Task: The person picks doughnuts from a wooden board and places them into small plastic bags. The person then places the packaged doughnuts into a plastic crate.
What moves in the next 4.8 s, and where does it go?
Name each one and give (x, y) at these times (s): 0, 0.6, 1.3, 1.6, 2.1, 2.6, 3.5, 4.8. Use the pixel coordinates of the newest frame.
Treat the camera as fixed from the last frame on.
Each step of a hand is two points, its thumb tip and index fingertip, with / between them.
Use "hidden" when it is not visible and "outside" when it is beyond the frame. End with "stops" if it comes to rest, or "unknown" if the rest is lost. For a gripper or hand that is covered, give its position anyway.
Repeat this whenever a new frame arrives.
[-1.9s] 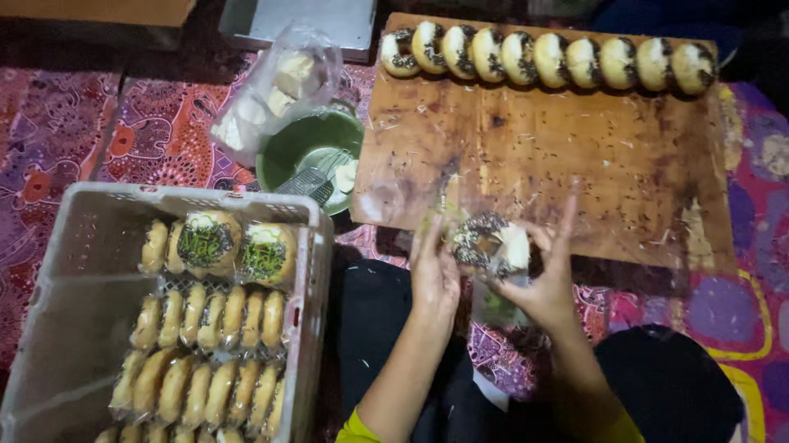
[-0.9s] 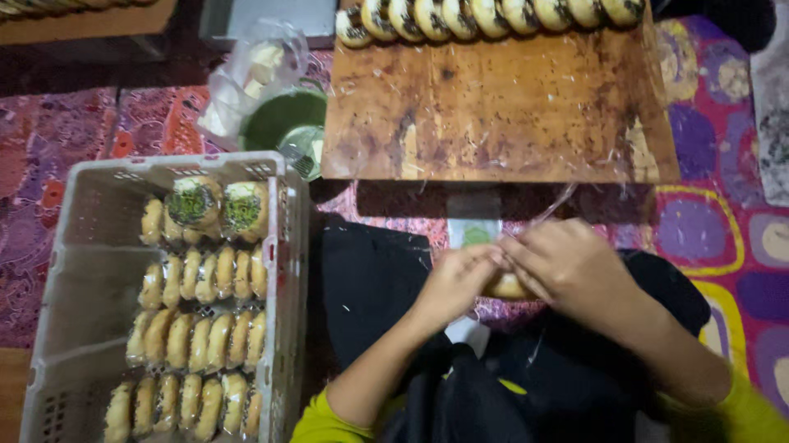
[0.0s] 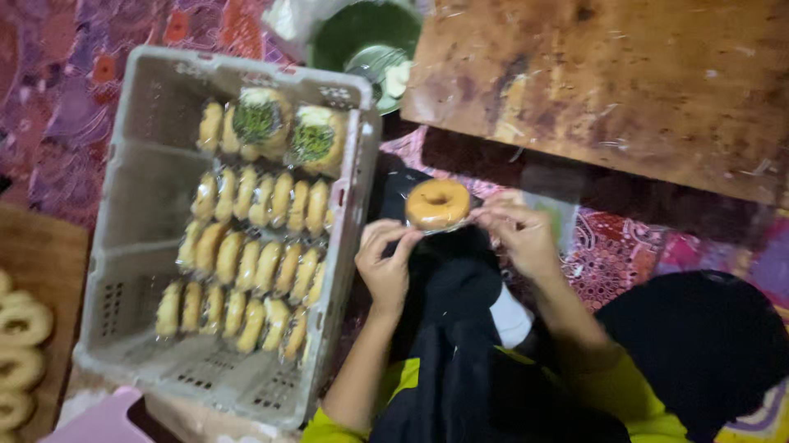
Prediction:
chocolate-sprinkle and cheese doughnut: (438, 204) (587, 206) (631, 223) stops
chocolate-sprinkle and cheese doughnut: outside outside outside outside outside outside (580, 203) (537, 325)
small clear bag with green logo: (438, 207) (587, 206) (631, 223) stops
small clear bag with green logo: hidden (533, 217) (541, 220) (551, 226) (476, 190) (474, 202) (593, 203) (541, 333)
left hand: (416, 238)/(412, 236) (513, 239)/(503, 209) (519, 236)/(516, 197) (525, 226)/(523, 190) (464, 171)/(481, 168) (458, 172)/(475, 169) (573, 199)/(572, 187) (526, 270)/(547, 263)
right hand: (485, 221)/(480, 216) (588, 209)/(604, 207) (545, 229)/(540, 209) (538, 216)/(541, 217) outside outside (591, 242)/(774, 180) (554, 294)/(540, 272)

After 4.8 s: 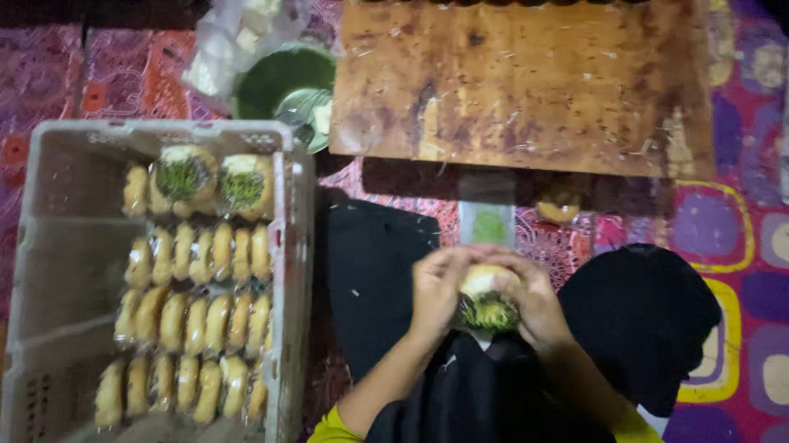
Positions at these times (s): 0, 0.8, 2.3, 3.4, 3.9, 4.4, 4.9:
chocolate-sprinkle and cheese doughnut: (489, 299) (485, 222) (584, 198) stops
chocolate-sprinkle and cheese doughnut: outside outside outside (550, 188) (507, 204) (564, 316) (516, 305)
small clear bag with green logo: (489, 302) (486, 220) (584, 199) stops
small clear bag with green logo: (487, 219) (487, 219) (400, 152) (486, 169) (505, 200) (564, 316) (516, 307)
left hand: (462, 242)/(482, 234) (446, 261)/(439, 242) (396, 156)/(396, 143) (456, 155)/(482, 150) (512, 197)/(520, 192) (535, 271)/(541, 269) (482, 266)/(525, 247)
right hand: (496, 263)/(482, 246) (498, 219)/(494, 207) (623, 28)/(650, 17) (548, 218)/(656, 136) (554, 234)/(632, 180) (580, 272)/(577, 251) (510, 311)/(500, 279)

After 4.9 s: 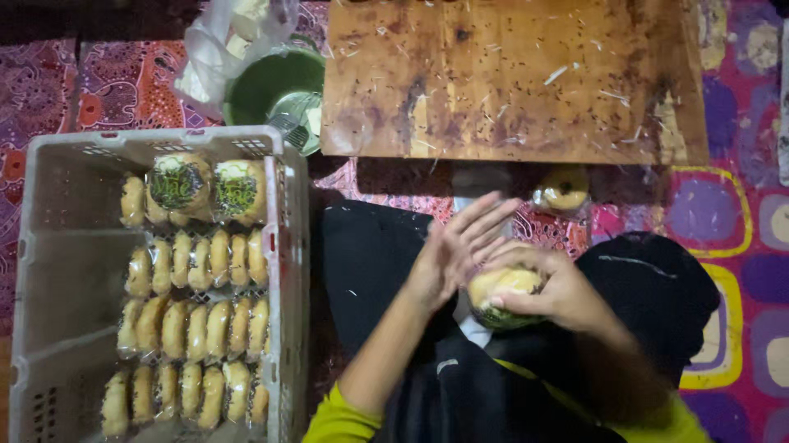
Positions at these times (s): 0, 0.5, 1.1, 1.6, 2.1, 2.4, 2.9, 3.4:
chocolate-sprinkle and cheese doughnut: (507, 297) (367, 251) (594, 197) (591, 160) (591, 160) (591, 160) hidden hidden
chocolate-sprinkle and cheese doughnut: hidden hidden hidden hidden outside (614, 67) (536, 194) (564, 249)
small clear bag with green logo: (507, 299) (366, 252) (593, 197) (591, 160) (591, 160) (591, 160) hidden hidden
small clear bag with green logo: (496, 222) (496, 222) (496, 222) (472, 214) (418, 222) (411, 212) (450, 175) (468, 217)
left hand: (470, 253)/(510, 236) (359, 277)/(352, 275) (483, 237)/(470, 199) (474, 207)/(433, 187) (399, 202)/(420, 191) (388, 189)/(410, 187) (420, 165)/(440, 161) (468, 209)/(451, 183)
right hand: (502, 305)/(492, 274) (408, 248)/(407, 250) (541, 195)/(548, 188) (500, 202)/(479, 199) outside (604, 113)/(681, 46) (523, 222)/(629, 139) (549, 275)/(678, 213)

